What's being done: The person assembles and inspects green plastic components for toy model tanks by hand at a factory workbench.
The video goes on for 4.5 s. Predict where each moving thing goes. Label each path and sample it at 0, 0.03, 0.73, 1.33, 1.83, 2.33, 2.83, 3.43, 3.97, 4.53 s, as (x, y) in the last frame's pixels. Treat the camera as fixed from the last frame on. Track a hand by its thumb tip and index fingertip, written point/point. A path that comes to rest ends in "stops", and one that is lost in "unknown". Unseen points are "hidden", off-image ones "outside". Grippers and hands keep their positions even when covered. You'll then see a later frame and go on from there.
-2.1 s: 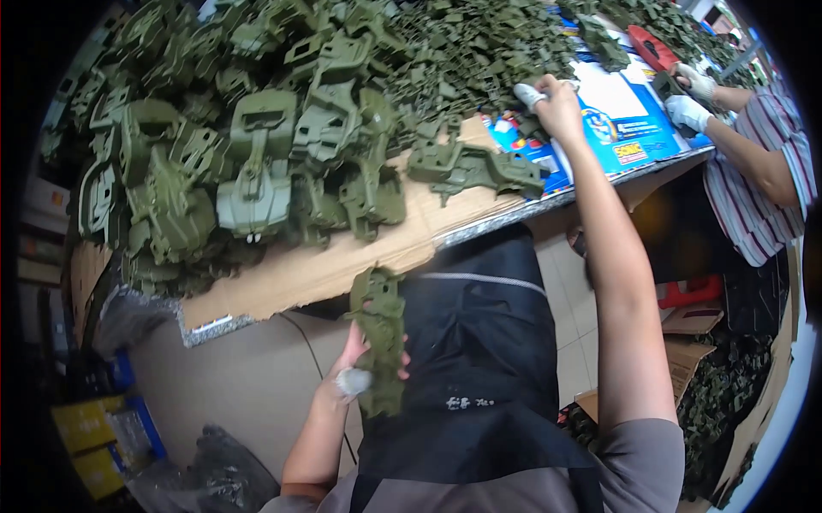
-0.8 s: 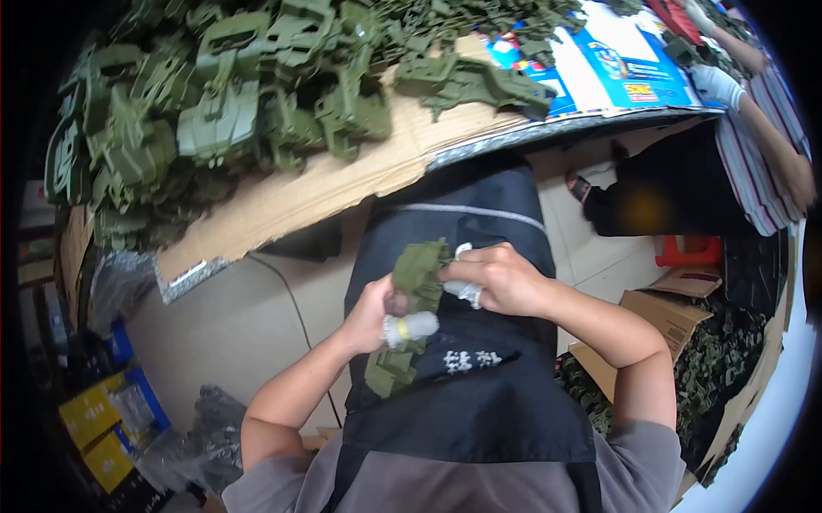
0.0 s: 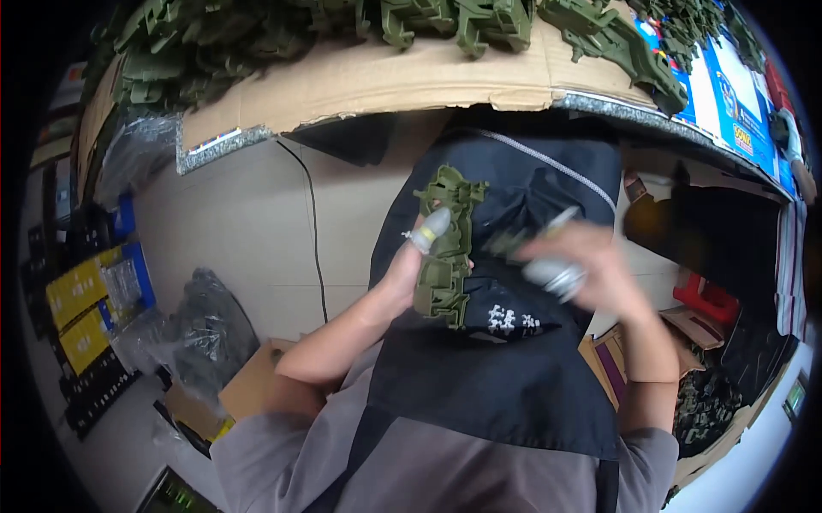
green plastic chassis half: (446, 250) (449, 250) (454, 257) (416, 211) (397, 169) (405, 216) (397, 218) (442, 267) (442, 276) (447, 272)
green plastic body shell: (616, 45) (616, 45) (616, 45) (616, 45) (463, 189) (416, 198) (404, 204) (447, 257) (447, 264) (455, 263)
small green plastic insert: (506, 245) (485, 273) (462, 288) hidden hidden hidden hidden hidden hidden hidden
left hand: (432, 219)/(444, 208) (437, 219)/(449, 207) (446, 219)/(465, 220) (407, 215)/(413, 171) (458, 229)/(413, 171) (416, 217)/(390, 174) (389, 220)/(394, 183) (454, 276)/(489, 219) (444, 274)/(484, 221) (450, 272)/(484, 225)
right hand: (551, 265)/(535, 244) (539, 278)/(519, 259) (499, 303)/(480, 296) (682, 122)/(676, 60) (493, 271)/(519, 208) (468, 283)/(504, 195) (467, 289)/(482, 213) (514, 281)/(493, 230) (530, 282)/(505, 249) (503, 278)/(492, 238)

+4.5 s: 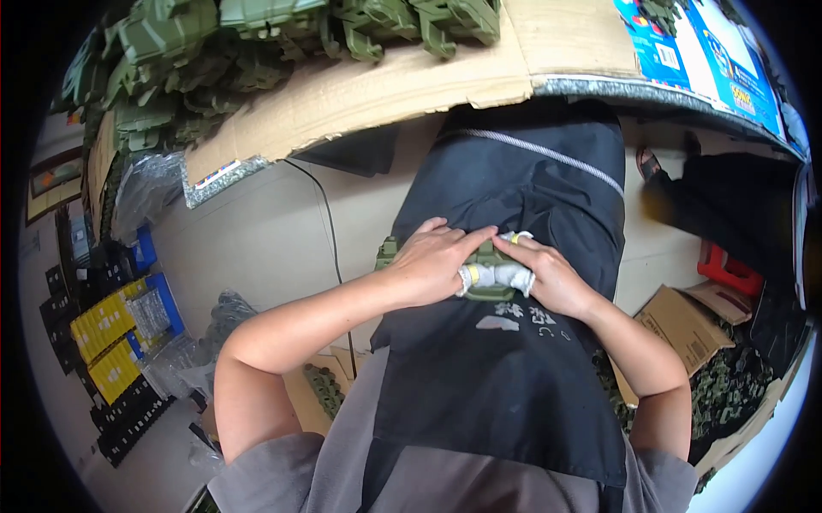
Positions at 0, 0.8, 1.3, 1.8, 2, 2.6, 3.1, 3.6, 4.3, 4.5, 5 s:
green plastic chassis half: (456, 276) (457, 267) (516, 213) (533, 247) (544, 257) (547, 238) (627, 251) hidden hidden hidden hidden
green plastic body shell: (462, 265) (453, 254) (519, 202) (540, 237) (553, 250) (549, 231) (631, 243) hidden hidden hidden hidden
left hand: (458, 276)/(486, 224) (431, 277)/(431, 217) (514, 246)/(475, 145) (541, 247)/(564, 187) (534, 264)/(562, 218) (502, 269)/(503, 178) (561, 263)/(581, 149) (510, 162)/(502, 86) (439, 156)/(397, 79) (448, 67)/outside (503, 218)/(451, 117)
right hand: (513, 275)/(496, 236) (460, 265)/(433, 200) (542, 220)/(568, 124) (565, 252)/(565, 165) (562, 274)/(560, 203) (585, 280)/(597, 214) (658, 281)/(685, 218) unknown

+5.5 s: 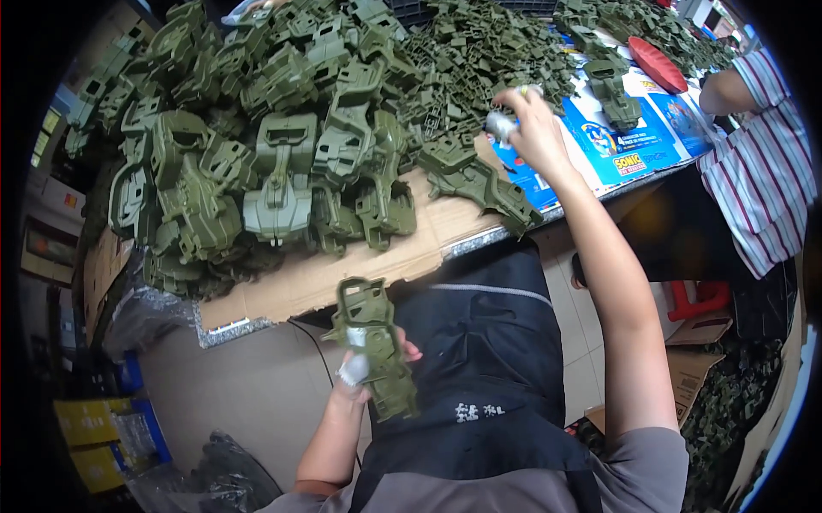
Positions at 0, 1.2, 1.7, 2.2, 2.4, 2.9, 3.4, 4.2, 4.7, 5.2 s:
green plastic chassis half: (375, 346) (426, 383) (406, 348) (431, 372) (437, 371) (439, 372) (385, 340) (376, 355) (414, 392) (416, 390)
green plastic body shell: (478, 183) (478, 183) (478, 183) (478, 183) (478, 183) (478, 183) (495, 175) (380, 345) (416, 383) (416, 382)
left hand: (362, 354)/(394, 317) (439, 383)/(447, 358) (405, 339)/(406, 316) (425, 348)/(440, 342) (430, 351)/(442, 343) (432, 355)/(439, 348) (386, 351)/(379, 314) (355, 360)/(326, 324) (419, 394)/(439, 349) (426, 390)/(441, 350)
right hand: (498, 129)/(495, 112) (485, 365)/(460, 355) (571, 163)/(566, 145) (556, 256)/(537, 236) (495, 401)/(469, 395) (477, 403)/(458, 401) (530, 239)/(527, 195) (438, 374)/(425, 332) (476, 386)/(448, 355) (474, 380)/(449, 349)

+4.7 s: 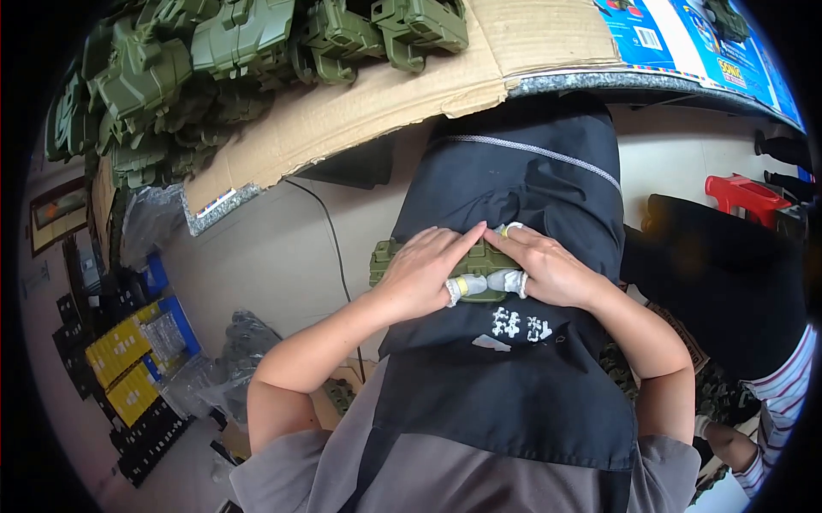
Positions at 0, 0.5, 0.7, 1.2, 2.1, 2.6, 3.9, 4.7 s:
green plastic chassis half: (443, 276) (445, 273) (446, 272) (441, 270) (498, 213) (529, 232) hidden hidden
green plastic body shell: (447, 265) (447, 263) (448, 264) (438, 260) (501, 200) (534, 223) hidden hidden
green plastic chassis half: hidden hidden hidden hidden hidden hidden outside (424, 228)
left hand: (449, 278)/(480, 222) (458, 273)/(483, 224) (462, 275)/(483, 227) (424, 294)/(405, 223) (495, 241)/(465, 158) (464, 290)/(423, 154) unknown
right hand: (520, 276)/(490, 232) (517, 268)/(493, 224) (515, 270)/(488, 231) (477, 274)/(454, 211) (524, 228)/(532, 131) (596, 265)/(611, 166) unknown

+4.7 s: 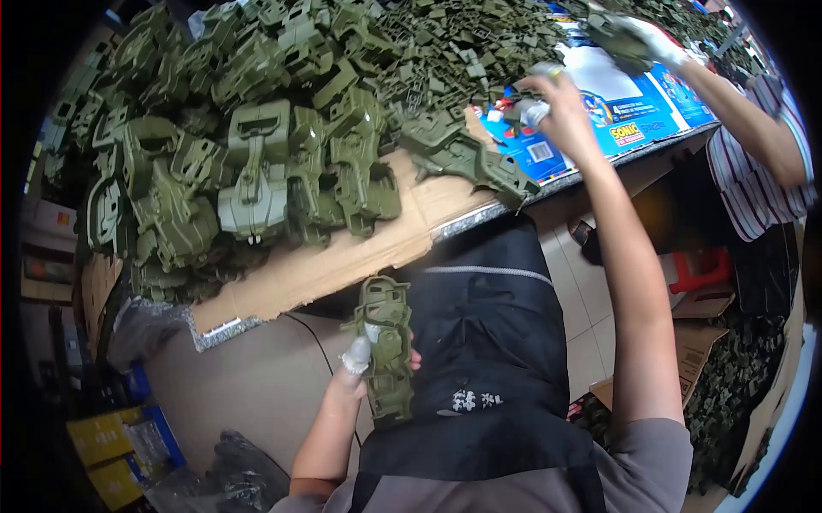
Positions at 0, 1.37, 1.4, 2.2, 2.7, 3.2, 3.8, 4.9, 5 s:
green plastic chassis half: (387, 346) (417, 357) (417, 353) (412, 358) (414, 364) (416, 359) (332, 322) (407, 371) (407, 371)
green plastic body shell: (467, 156) (467, 156) (467, 156) (467, 156) (467, 156) (467, 156) (384, 318) (412, 366) (412, 367)
left hand: (361, 342)/(400, 323) (442, 363)/(448, 337) (433, 356)/(440, 330) (423, 339)/(429, 325) (424, 337)/(432, 330) (414, 336)/(428, 326) (395, 343)/(365, 305) (424, 377)/(437, 330) (424, 377)/(438, 330)
right hand: (520, 121)/(508, 84) (481, 338)/(459, 330) (482, 324)/(461, 311) (496, 387)/(466, 382) (475, 391)/(466, 388) (472, 381)/(449, 380) (449, 358)/(447, 299) (477, 365)/(446, 335) (477, 365)/(445, 336)

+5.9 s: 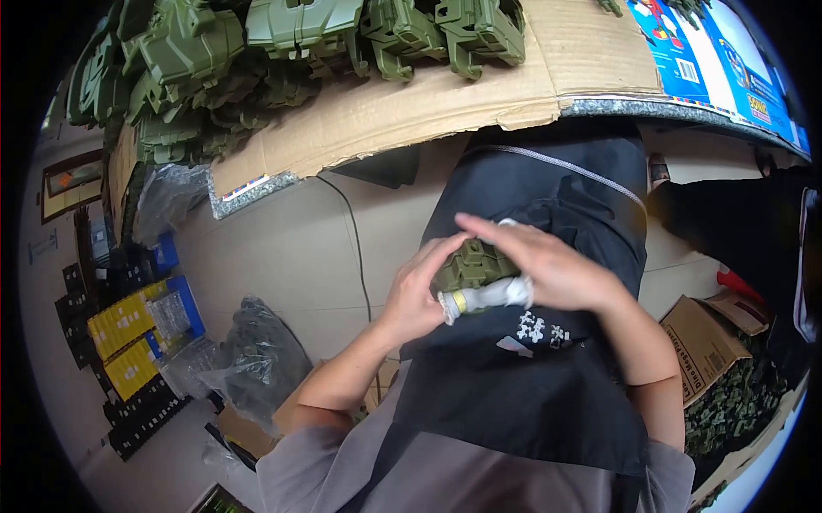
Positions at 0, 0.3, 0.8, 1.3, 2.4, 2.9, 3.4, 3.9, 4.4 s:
green plastic chassis half: (478, 276) (505, 252) (549, 278) (568, 282) hidden hidden hidden hidden hidden
green plastic body shell: (478, 265) (503, 243) (562, 270) (572, 277) hidden hidden hidden hidden hidden
green plastic chassis half: hidden hidden hidden hidden (496, 3) (524, 7) (397, 210) (443, 231) (480, 260)
green plastic body shell: (480, 31) (480, 31) (480, 31) (480, 31) outside outside (603, 173) (542, 31) (542, 31)
small green plastic insert: hidden hidden hidden hidden hidden hidden (580, 22) outside outside
left hand: (470, 297)/(464, 236) (483, 281)/(466, 199) (535, 289)/(554, 214) (507, 285)/(543, 226) (469, 58)/(446, 55) (568, 88)/outside (432, 258)/(355, 200) (409, 215)/(459, 192) (477, 232)/(505, 217)
right hand: (490, 287)/(460, 222) (527, 255)/(500, 189) (570, 280)/(564, 204) (599, 306)/(605, 259) (506, 39)/(550, 1) (580, 52)/outside (597, 252)/(623, 157) (588, 28)/outside (593, 18)/outside

